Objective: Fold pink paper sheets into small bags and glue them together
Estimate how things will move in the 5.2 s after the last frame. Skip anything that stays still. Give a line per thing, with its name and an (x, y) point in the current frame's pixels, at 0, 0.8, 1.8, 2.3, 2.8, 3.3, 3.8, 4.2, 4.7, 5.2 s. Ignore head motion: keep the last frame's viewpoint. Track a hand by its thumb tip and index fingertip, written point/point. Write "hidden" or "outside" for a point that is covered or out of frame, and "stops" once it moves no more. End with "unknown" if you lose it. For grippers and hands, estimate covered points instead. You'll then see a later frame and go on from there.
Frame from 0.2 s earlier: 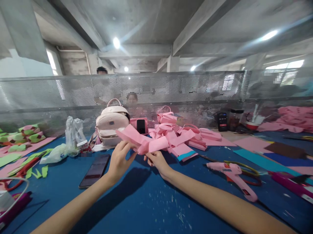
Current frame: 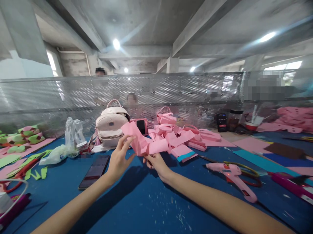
pink paper bag: (142, 142) (138, 151) (139, 150) (137, 150) (137, 150) (136, 148) (133, 154) (130, 157) (129, 162) (126, 166)
left hand: (133, 152)/(136, 140) (137, 155)/(129, 157) (139, 156)/(136, 157) (139, 157)/(132, 159) (139, 159)/(135, 164) (138, 157)/(139, 163) (134, 148)/(133, 133) (136, 157)/(138, 153) (139, 158)/(139, 156) (140, 156)/(138, 154)
right hand: (142, 151)/(143, 162) (142, 153)/(143, 163) (141, 158)/(140, 164) (141, 160)/(141, 166) (141, 164)/(142, 167) (142, 160)/(143, 164) (142, 163)/(144, 167) (144, 163)/(143, 164) (143, 164)/(141, 160) (140, 160)/(144, 161)

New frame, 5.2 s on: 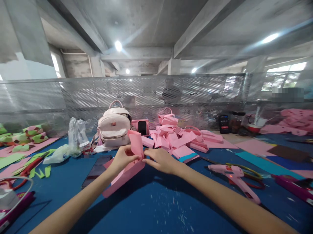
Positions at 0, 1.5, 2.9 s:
pink paper bag: (128, 166) (138, 174) (146, 174)
right hand: (142, 161)/(146, 161) (144, 152)/(145, 153) (144, 152)/(145, 153)

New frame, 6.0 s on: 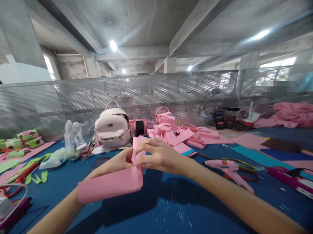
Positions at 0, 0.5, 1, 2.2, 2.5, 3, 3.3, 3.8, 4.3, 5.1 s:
pink paper bag: (119, 178) (121, 183) (142, 143) (146, 154) (144, 151) (143, 152) (143, 152) (145, 153) (145, 151) (150, 147)
left hand: (143, 167)/(146, 157) (142, 175)/(148, 160) (130, 143)/(127, 143) (139, 164)/(140, 152) (138, 163)/(141, 153) (138, 163)/(141, 156) (139, 164)/(141, 159) (139, 164)/(142, 160) (137, 160)/(137, 158) (138, 162)/(136, 174)
right hand: (142, 166)/(138, 164) (144, 180)/(144, 178) (145, 148)/(151, 148) (140, 165)/(135, 161) (140, 164)/(135, 162) (141, 164)/(137, 162) (141, 163)/(138, 159) (141, 165)/(138, 162) (141, 161)/(139, 160) (138, 163)/(136, 161)

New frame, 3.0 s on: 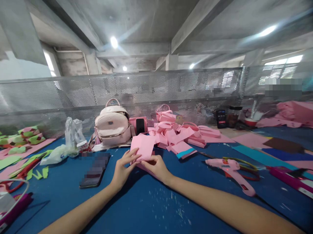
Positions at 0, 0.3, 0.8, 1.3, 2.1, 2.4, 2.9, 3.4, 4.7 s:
pink paper bag: (143, 150) (143, 150) (145, 151) (145, 149) (150, 145) (152, 145) (154, 144) (153, 143) (144, 160)
left hand: (138, 161)/(141, 154) (139, 162)/(141, 157) (139, 162)/(142, 158) (137, 158)/(137, 156) (138, 160)/(136, 171) (139, 160)/(136, 172) (138, 157)/(136, 172) (137, 156)/(137, 169) (143, 169)/(145, 149)
right hand: (141, 162)/(137, 160) (141, 160)/(138, 157) (141, 163)/(138, 160) (141, 159)/(139, 157) (137, 161)/(136, 159) (138, 162)/(136, 157) (141, 162)/(137, 160) (140, 160)/(136, 158) (145, 162)/(146, 163)

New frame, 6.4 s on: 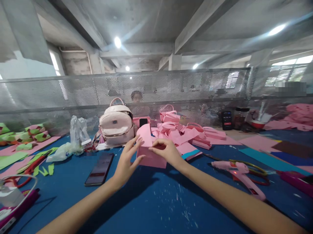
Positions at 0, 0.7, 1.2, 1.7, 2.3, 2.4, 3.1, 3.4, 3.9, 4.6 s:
pink paper bag: (149, 150) (150, 169) (149, 165) (148, 161) (146, 159) (146, 167) (136, 170) (136, 168) (135, 156) (147, 157)
left hand: (143, 153)/(143, 139) (141, 157)/(144, 150) (140, 158)/(143, 148) (139, 158)/(145, 153) (132, 146)/(134, 138) (133, 146)/(137, 146) (128, 154)/(132, 147) (126, 154)/(130, 149) (123, 141)/(125, 139) (144, 162)/(148, 152)
right hand: (148, 149)/(152, 150) (145, 160)/(141, 161) (143, 158)/(149, 165) (145, 158)/(148, 158) (150, 156)/(153, 154) (154, 155)/(155, 153) (160, 159)/(159, 157) (160, 158)/(159, 157) (154, 155)/(156, 154) (148, 154)/(150, 153)

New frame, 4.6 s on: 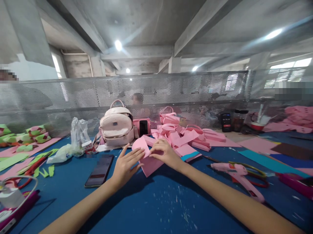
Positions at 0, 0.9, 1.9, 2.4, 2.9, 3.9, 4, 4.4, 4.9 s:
pink paper bag: (147, 158) (147, 160) (150, 164) stops
left hand: (143, 164)/(148, 153) (142, 160)/(148, 157) (140, 157)/(141, 158) stops
right hand: (148, 155)/(149, 155) (147, 156)/(147, 157) (147, 157)/(149, 158) (147, 159)/(149, 160) (147, 158)/(148, 159) (146, 158)/(147, 159) (146, 158)/(145, 160) (146, 158)/(146, 157) (146, 157)/(147, 158)

